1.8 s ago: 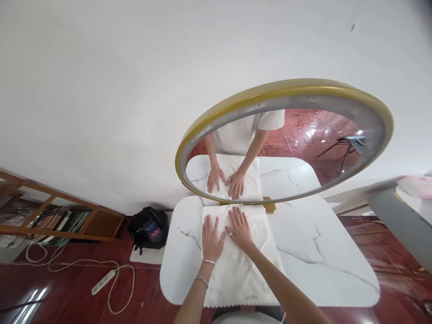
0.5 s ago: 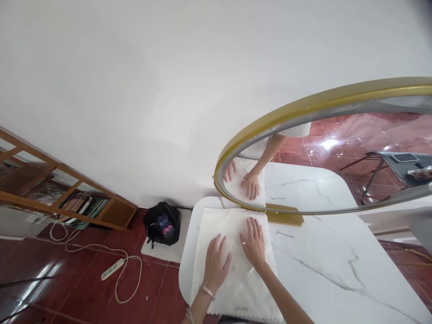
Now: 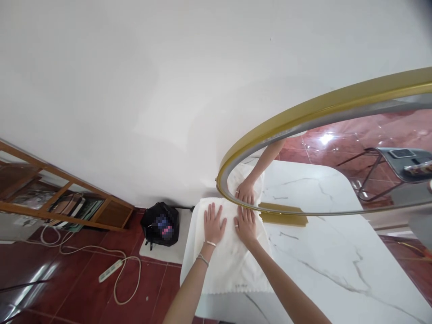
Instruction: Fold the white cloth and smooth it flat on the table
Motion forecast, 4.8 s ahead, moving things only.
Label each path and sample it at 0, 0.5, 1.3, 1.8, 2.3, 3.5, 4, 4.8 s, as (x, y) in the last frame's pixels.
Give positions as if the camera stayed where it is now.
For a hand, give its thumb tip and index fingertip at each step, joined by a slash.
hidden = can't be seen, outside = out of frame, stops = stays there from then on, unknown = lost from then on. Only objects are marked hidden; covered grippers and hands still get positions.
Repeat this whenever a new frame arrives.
white cloth with zigzag edge: (229, 245) (218, 243) (226, 243) (217, 243) (216, 273) (362, 295) (364, 301) outside
left hand: (224, 219)/(222, 206) (211, 218)/(209, 206) (221, 216)/(221, 204) (209, 221)/(209, 208) (198, 265)/(197, 249) (339, 283)/(335, 267) (318, 239)/(317, 234) (423, 295)/(413, 299)
right hand: (237, 218)/(240, 205) (219, 230)/(217, 216) (225, 245)/(225, 226) (213, 246)/(215, 227) (213, 315)/(204, 278) (358, 306)/(352, 283) (363, 316)/(349, 292) outside

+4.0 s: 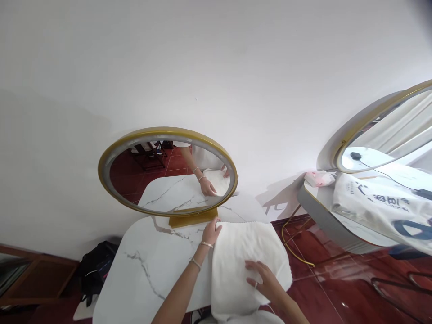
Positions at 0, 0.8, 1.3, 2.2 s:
white cloth with zigzag edge: (248, 265) (238, 262) (210, 195) (198, 164)
left hand: (221, 227)/(222, 224) (207, 232)/(207, 237) (171, 151)/(170, 156) (204, 145)/(210, 140)
right hand: (249, 277)/(244, 263) (265, 244)/(268, 248) (259, 176)/(258, 174) (223, 164)/(228, 152)

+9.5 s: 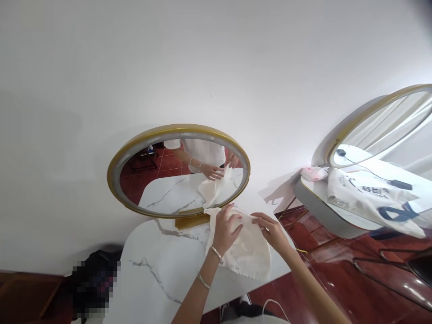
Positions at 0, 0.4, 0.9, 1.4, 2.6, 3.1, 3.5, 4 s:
white cloth with zigzag edge: (244, 241) (251, 269) (255, 266) (265, 247) (251, 236) (244, 228) (250, 236) (250, 226)
left hand: (239, 224)/(240, 219) (244, 238)/(241, 237) (208, 270)/(208, 269) (222, 221)/(220, 217) (230, 213)/(222, 207) (230, 207)/(226, 201) (237, 225)/(234, 213) (243, 202)/(237, 195)
right hand: (263, 226)/(251, 224) (270, 230)/(268, 230) (333, 248)/(328, 244) (285, 200)/(284, 199) (243, 219)/(239, 209) (238, 208)/(235, 200) (254, 223)/(252, 211) (250, 207)/(246, 199)

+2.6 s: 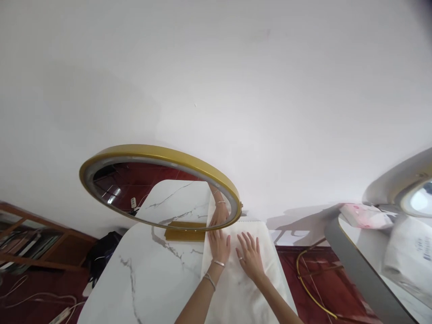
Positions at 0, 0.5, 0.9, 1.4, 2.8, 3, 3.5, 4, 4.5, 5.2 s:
white cloth with zigzag edge: (243, 274) (239, 260) (241, 275) (246, 259) (249, 296) (250, 296) (209, 297) (167, 293) (222, 297) (217, 296)
left hand: (227, 236)/(220, 225) (228, 229)/(226, 219) (230, 254)/(230, 238) (245, 226)/(241, 215) (234, 271)/(229, 252) (235, 271)/(229, 252) (200, 272)/(198, 255) (161, 273)/(159, 257) (213, 274)/(209, 255) (209, 274)/(207, 255)
right hand: (238, 249)/(238, 235) (238, 232)/(237, 221) (252, 259)/(252, 243) (252, 235)/(250, 224) (258, 286)/(262, 264) (257, 285)/(261, 265) (220, 289)/(224, 270) (180, 285)/(183, 266) (233, 291)/(237, 272) (227, 293)/(234, 273)

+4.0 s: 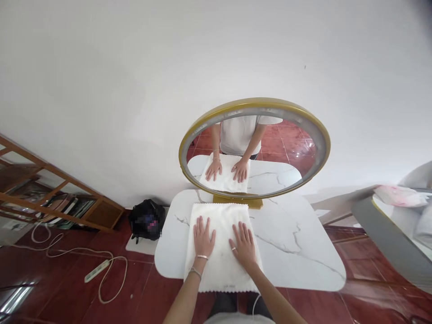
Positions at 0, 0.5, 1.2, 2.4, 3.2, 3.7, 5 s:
white cloth with zigzag edge: (223, 245) (273, 249) (268, 248) (196, 217) (187, 249) (231, 251) (243, 252)
left hand: (212, 230)/(209, 218) (260, 233)/(256, 218) (256, 233)/(254, 218) (198, 197)/(197, 189) (181, 231)/(178, 220) (226, 239)/(224, 223) (228, 233)/(233, 232)
right hand: (232, 240)/(235, 225) (280, 245)/(285, 231) (276, 246)/(282, 232) (204, 209)/(205, 198) (187, 254)/(185, 236) (230, 258)/(230, 241) (253, 248)/(248, 245)

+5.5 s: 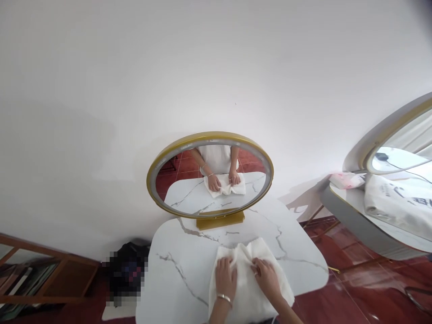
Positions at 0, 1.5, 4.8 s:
white cloth with zigzag edge: (247, 281) (248, 175) hidden
left hand: (233, 271)/(233, 263) (259, 156)/(263, 157) unknown
right hand: (257, 266)/(253, 266) (267, 175)/(274, 171) unknown

